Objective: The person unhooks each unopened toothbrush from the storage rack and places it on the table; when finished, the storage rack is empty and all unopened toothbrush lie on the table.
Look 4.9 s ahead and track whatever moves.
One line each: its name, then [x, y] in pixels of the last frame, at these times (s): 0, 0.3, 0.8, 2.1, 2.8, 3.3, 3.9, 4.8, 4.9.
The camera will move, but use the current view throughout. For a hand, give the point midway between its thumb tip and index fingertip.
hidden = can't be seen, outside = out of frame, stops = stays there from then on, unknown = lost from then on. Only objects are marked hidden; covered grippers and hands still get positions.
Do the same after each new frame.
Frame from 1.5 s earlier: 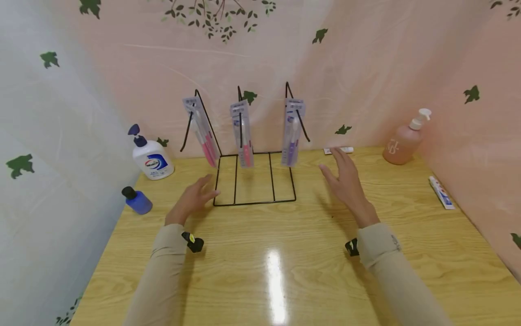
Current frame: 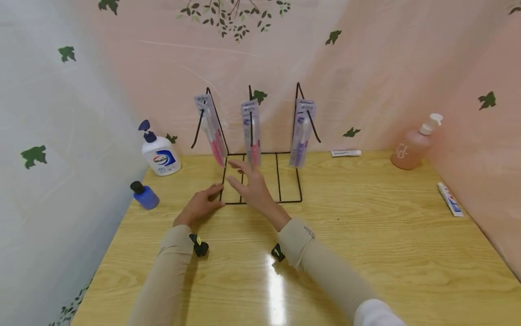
packaged pink toothbrush: [212, 131] [212, 131] [210, 131] [210, 142] [215, 148] [219, 153] [220, 163] [218, 174] [219, 174]
right hand: [228, 169] [219, 158] [216, 141] [215, 136] [220, 140] [223, 144] [223, 156] [222, 166] [223, 166]

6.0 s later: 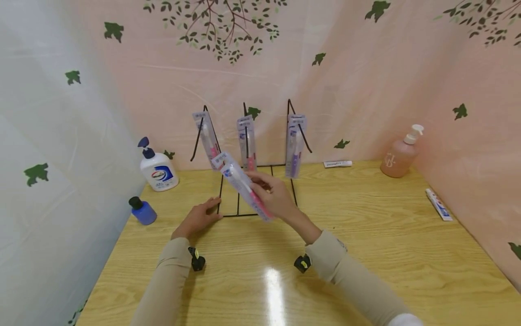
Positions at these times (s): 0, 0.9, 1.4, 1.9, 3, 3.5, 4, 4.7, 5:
packaged pink toothbrush: [243, 187] [291, 202] [317, 203] [317, 204] [314, 210] stops
right hand: [248, 179] [296, 192] [321, 191] [323, 192] [316, 197] [318, 199] [317, 193] [275, 184] [255, 183]

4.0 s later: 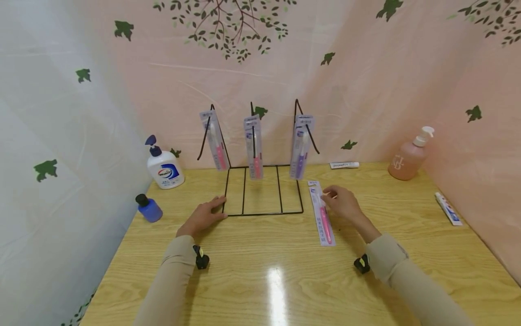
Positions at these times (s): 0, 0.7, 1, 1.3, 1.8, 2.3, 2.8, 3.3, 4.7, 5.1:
packaged pink toothbrush: [215, 140] [215, 140] [215, 140] [215, 140] [215, 140] [215, 140] [214, 140] [213, 140] [217, 151] [217, 155]
right hand: [324, 195] [281, 184] [261, 183] [241, 177] [226, 166] [223, 153] [224, 147] [220, 137] [221, 141] [221, 144]

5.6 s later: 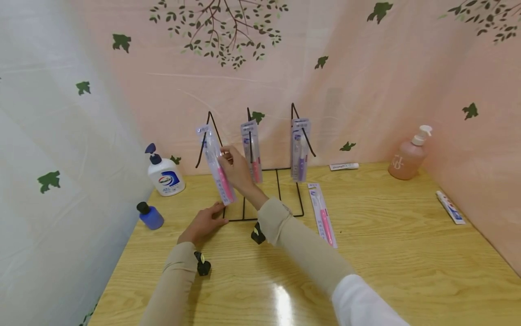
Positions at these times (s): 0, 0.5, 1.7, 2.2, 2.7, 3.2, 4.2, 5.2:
packaged pink toothbrush: [217, 165] [220, 169] [223, 183] [222, 190] [220, 193] [220, 194] [265, 201] [319, 206]
right hand: [219, 154] [221, 157] [222, 172] [223, 179] [220, 181] [222, 182] [267, 188] [324, 190]

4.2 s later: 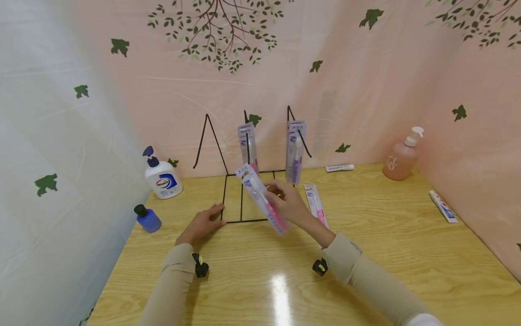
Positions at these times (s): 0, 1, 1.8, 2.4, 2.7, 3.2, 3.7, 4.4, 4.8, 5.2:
packaged pink toothbrush: [263, 200] [314, 204] [334, 207] [334, 211] [334, 213] [333, 215] [332, 211] stops
right hand: [264, 189] [320, 191] [339, 191] [335, 197] [335, 199] [337, 200] [321, 189] [278, 177] [263, 165] [257, 151]

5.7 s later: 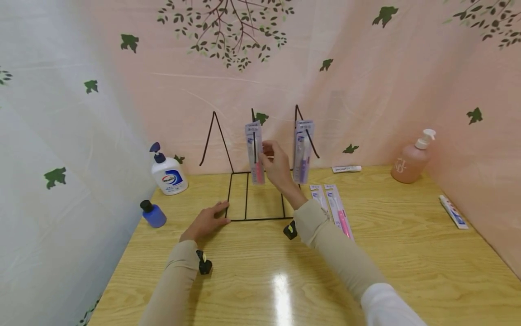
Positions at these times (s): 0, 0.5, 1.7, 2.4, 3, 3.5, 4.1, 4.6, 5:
packaged pink toothbrush: [256, 156] [258, 166] [262, 178] [264, 187] [266, 193] [267, 195] [278, 197] [304, 199] [325, 202]
right hand: [261, 149] [262, 152] [266, 164] [267, 173] [269, 178] [269, 181] [283, 185] [311, 186] [331, 184]

